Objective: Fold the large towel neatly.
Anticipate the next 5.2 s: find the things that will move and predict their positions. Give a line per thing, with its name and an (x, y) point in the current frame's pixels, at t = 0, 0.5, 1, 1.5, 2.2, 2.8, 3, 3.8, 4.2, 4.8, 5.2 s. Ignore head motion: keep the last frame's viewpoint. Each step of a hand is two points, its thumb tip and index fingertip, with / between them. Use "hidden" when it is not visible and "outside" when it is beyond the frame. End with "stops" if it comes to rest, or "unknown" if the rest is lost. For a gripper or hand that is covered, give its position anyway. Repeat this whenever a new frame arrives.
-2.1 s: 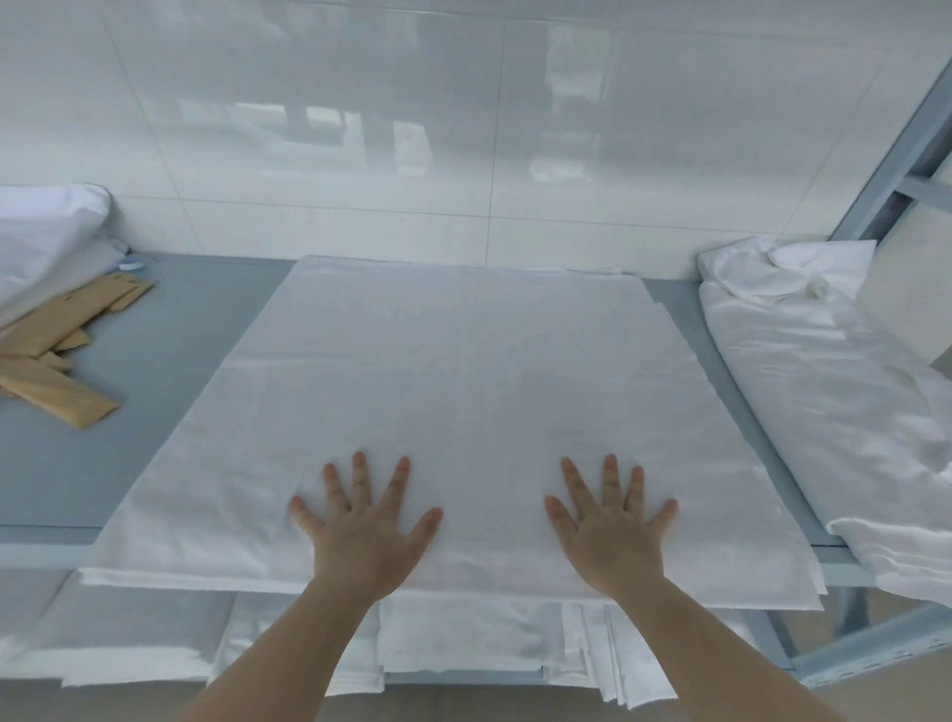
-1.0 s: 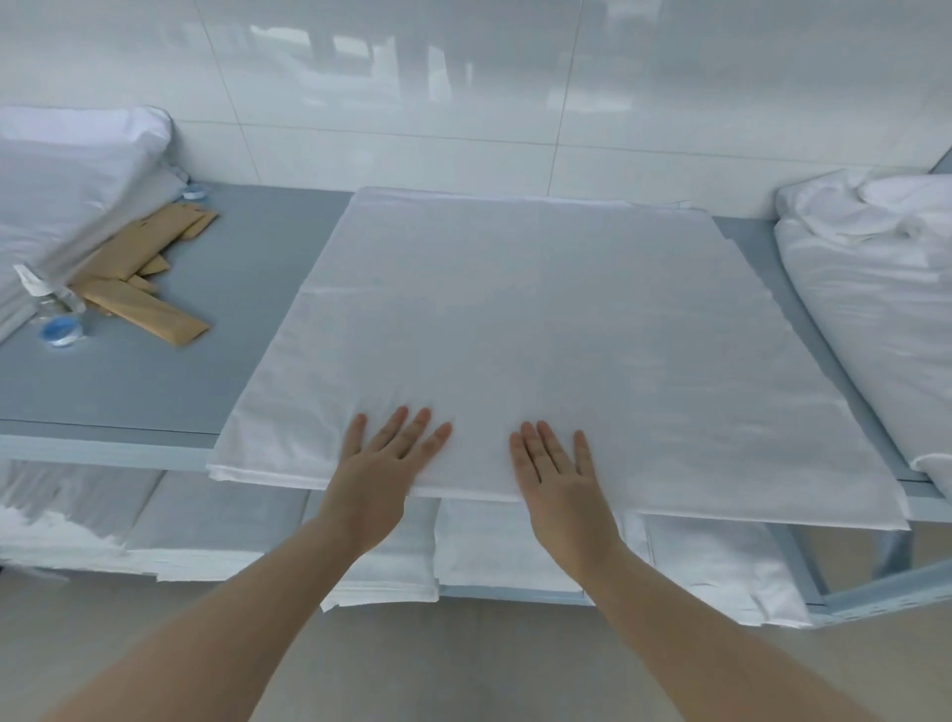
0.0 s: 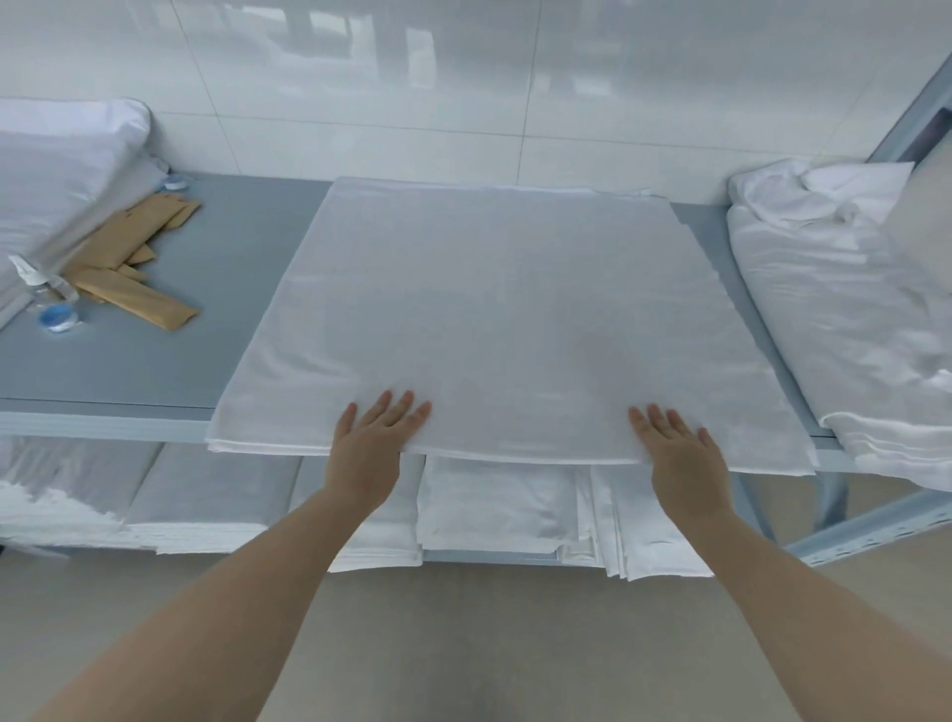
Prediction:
large white towel: (506, 310) (519, 323) (554, 350) (520, 287) (499, 325) (496, 326) (486, 323) (453, 314) (457, 315) (480, 307) (517, 310)
left hand: (380, 438)/(423, 392) (398, 433)/(420, 434) (373, 410)/(358, 419) (381, 215)/(309, 247) (414, 233)/(384, 242) (389, 237)/(383, 247) (388, 240)/(368, 250) (279, 252)/(267, 243) (328, 269)/(308, 248) (370, 330)/(351, 302) (471, 342)/(440, 317)
right hand: (675, 456)/(639, 397) (677, 463)/(643, 426) (776, 434)/(747, 398) (661, 216)/(727, 230) (571, 242)/(593, 242) (567, 241)/(577, 239) (489, 255)/(488, 239) (366, 245)/(360, 234) (373, 264)/(370, 246) (385, 328)/(377, 300) (540, 328)/(534, 299)

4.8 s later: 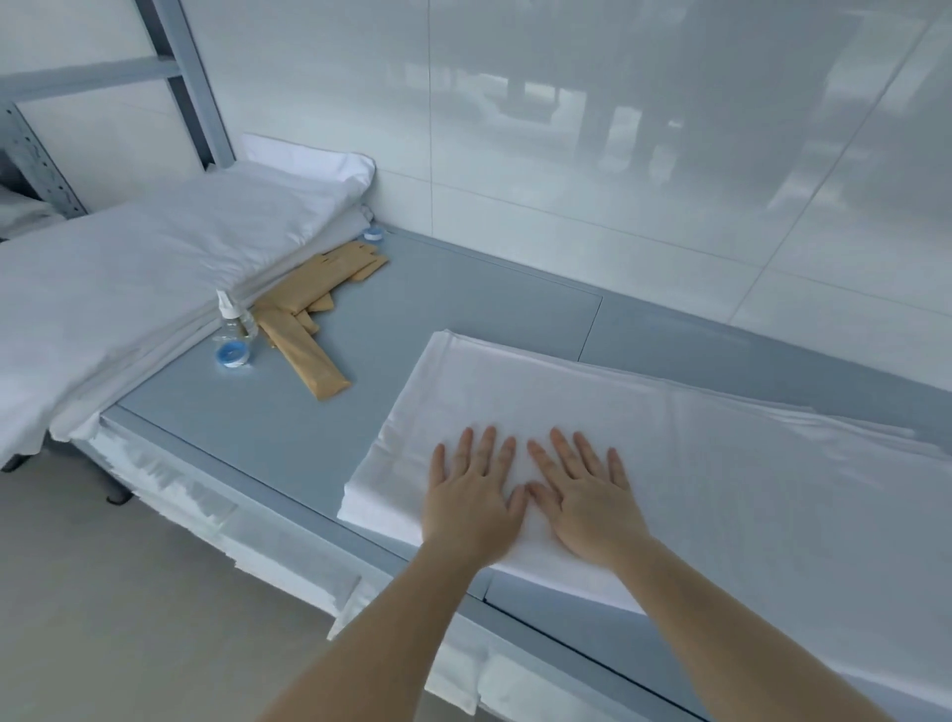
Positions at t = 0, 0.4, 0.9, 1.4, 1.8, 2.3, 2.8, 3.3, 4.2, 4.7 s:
large white towel: (669, 499) (719, 516) (721, 504) (683, 497) (656, 488) (691, 498) (704, 500) (708, 501) (711, 508) (743, 517)
left hand: (519, 477)/(505, 429) (646, 544)/(607, 486) (753, 570)/(732, 511) (704, 458)/(697, 450) (752, 486)/(720, 432) (744, 532)/(721, 473) (727, 619)/(724, 546) (671, 573)/(709, 532) (858, 667)/(887, 609) (726, 600)/(756, 550)
right hand: (536, 477)/(535, 434) (747, 555)/(744, 503) (772, 569)/(777, 520) (709, 453)/(693, 421) (880, 477)/(884, 452) (904, 608)/(904, 557) (739, 663)/(739, 601) (856, 668)/(819, 632) outside (916, 680)/(892, 605)

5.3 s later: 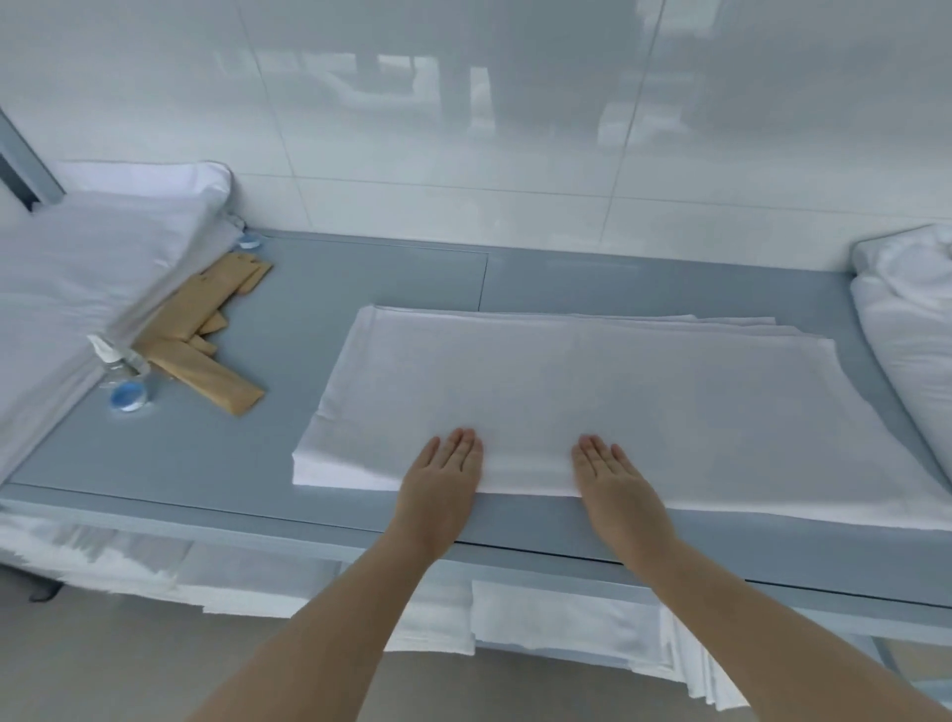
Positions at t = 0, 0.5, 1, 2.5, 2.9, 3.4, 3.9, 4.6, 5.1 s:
large white towel: (595, 405) (581, 403) (566, 407) (591, 405) (616, 429) (622, 446) (598, 439) (592, 473) (604, 504)
left hand: (455, 472)/(474, 432) (352, 465)/(349, 414) (387, 421)/(363, 385) (560, 423)/(544, 372) (578, 408)/(545, 377) (598, 433)/(557, 383) (570, 422)/(576, 373) (558, 471)/(552, 420) (486, 598)/(502, 560)
right hand: (619, 518)/(598, 473) (588, 485)/(580, 433) (412, 435)/(395, 407) (620, 391)/(628, 360) (645, 395)/(639, 360) (653, 425)/(660, 384) (623, 454)/(660, 425) (619, 445)/(651, 421) (594, 553)/(594, 501)

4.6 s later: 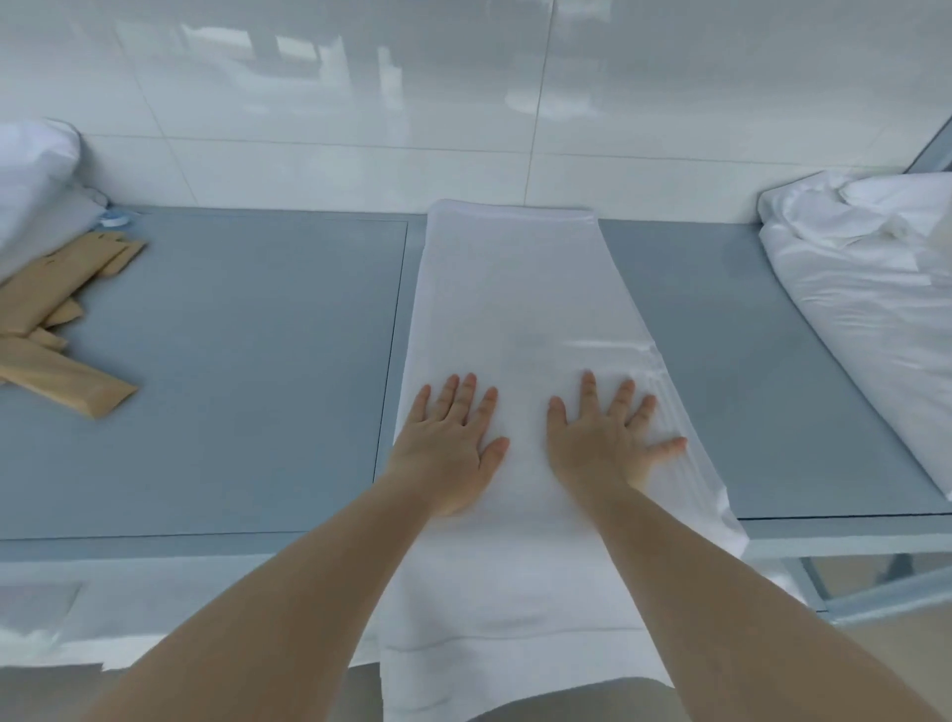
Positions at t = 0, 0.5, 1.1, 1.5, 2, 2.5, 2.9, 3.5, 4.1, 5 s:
large white towel: (535, 432) (550, 458) (560, 473) (573, 505) (588, 502) (641, 533) outside (582, 384) (521, 391) (515, 372)
left hand: (499, 432)/(488, 379) (429, 584)/(443, 538) (427, 622)/(431, 554) (462, 639)/(438, 576) outside/(448, 669) outside unknown
right hand: (561, 398)/(591, 370) (544, 513)/(540, 458) (536, 531)/(530, 473) outside/(487, 648) outside/(494, 630) outside/(814, 671) outside (732, 247)/(727, 203) (568, 305)/(580, 300) (554, 281)/(565, 247)

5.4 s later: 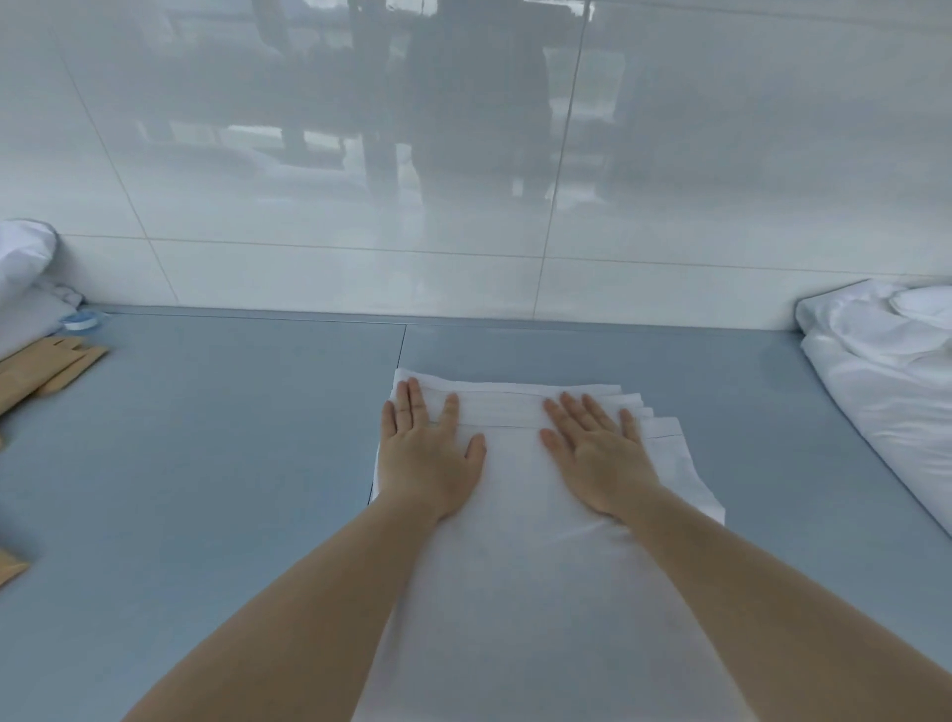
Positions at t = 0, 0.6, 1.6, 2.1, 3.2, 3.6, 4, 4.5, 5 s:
large white towel: (543, 536) (538, 563) (566, 569) (555, 572) (565, 562) (565, 558) (557, 564) (544, 551) (556, 566)
left hand: (476, 430)/(450, 386) (472, 424)/(446, 386) (453, 634)/(439, 553) (487, 665)/(435, 568) (518, 639)/(456, 564) (473, 508)/(400, 448) (453, 461)/(389, 412) (439, 455)/(386, 413) (439, 461)/(385, 421)
right hand: (547, 429)/(548, 394) (558, 519)/(561, 465) (466, 652)/(457, 577) (608, 644)/(601, 552) (549, 585)/(566, 515) (549, 586)/(562, 514) (513, 544)/(520, 478) (578, 405)/(589, 378) (597, 497)/(610, 454)

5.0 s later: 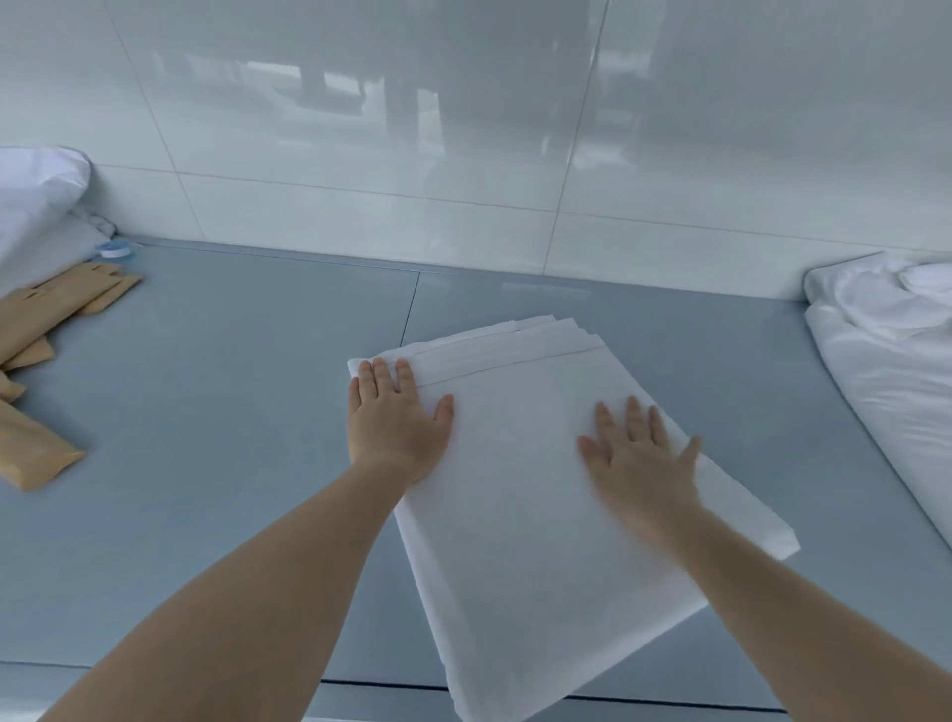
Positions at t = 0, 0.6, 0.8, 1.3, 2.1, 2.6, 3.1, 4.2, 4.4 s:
large white towel: (543, 491) (517, 545) (440, 568) (199, 519) (128, 469) (91, 471) (63, 472) (92, 514) (92, 514)
left hand: (444, 394)/(396, 356) (388, 485)/(299, 455) (323, 514)/(234, 478) (128, 552)/(115, 472) (72, 498)/(62, 435) (52, 512)/(44, 449) (164, 562)/(160, 481) outside/(211, 599) outside/(409, 658)
right hand: (585, 435)/(602, 399) (569, 577)/(605, 520) (509, 583)/(546, 516) (311, 525)/(350, 454) (257, 474)/(296, 416) (226, 539)/(264, 474) (185, 575)/(253, 489) outside/(485, 658) outside

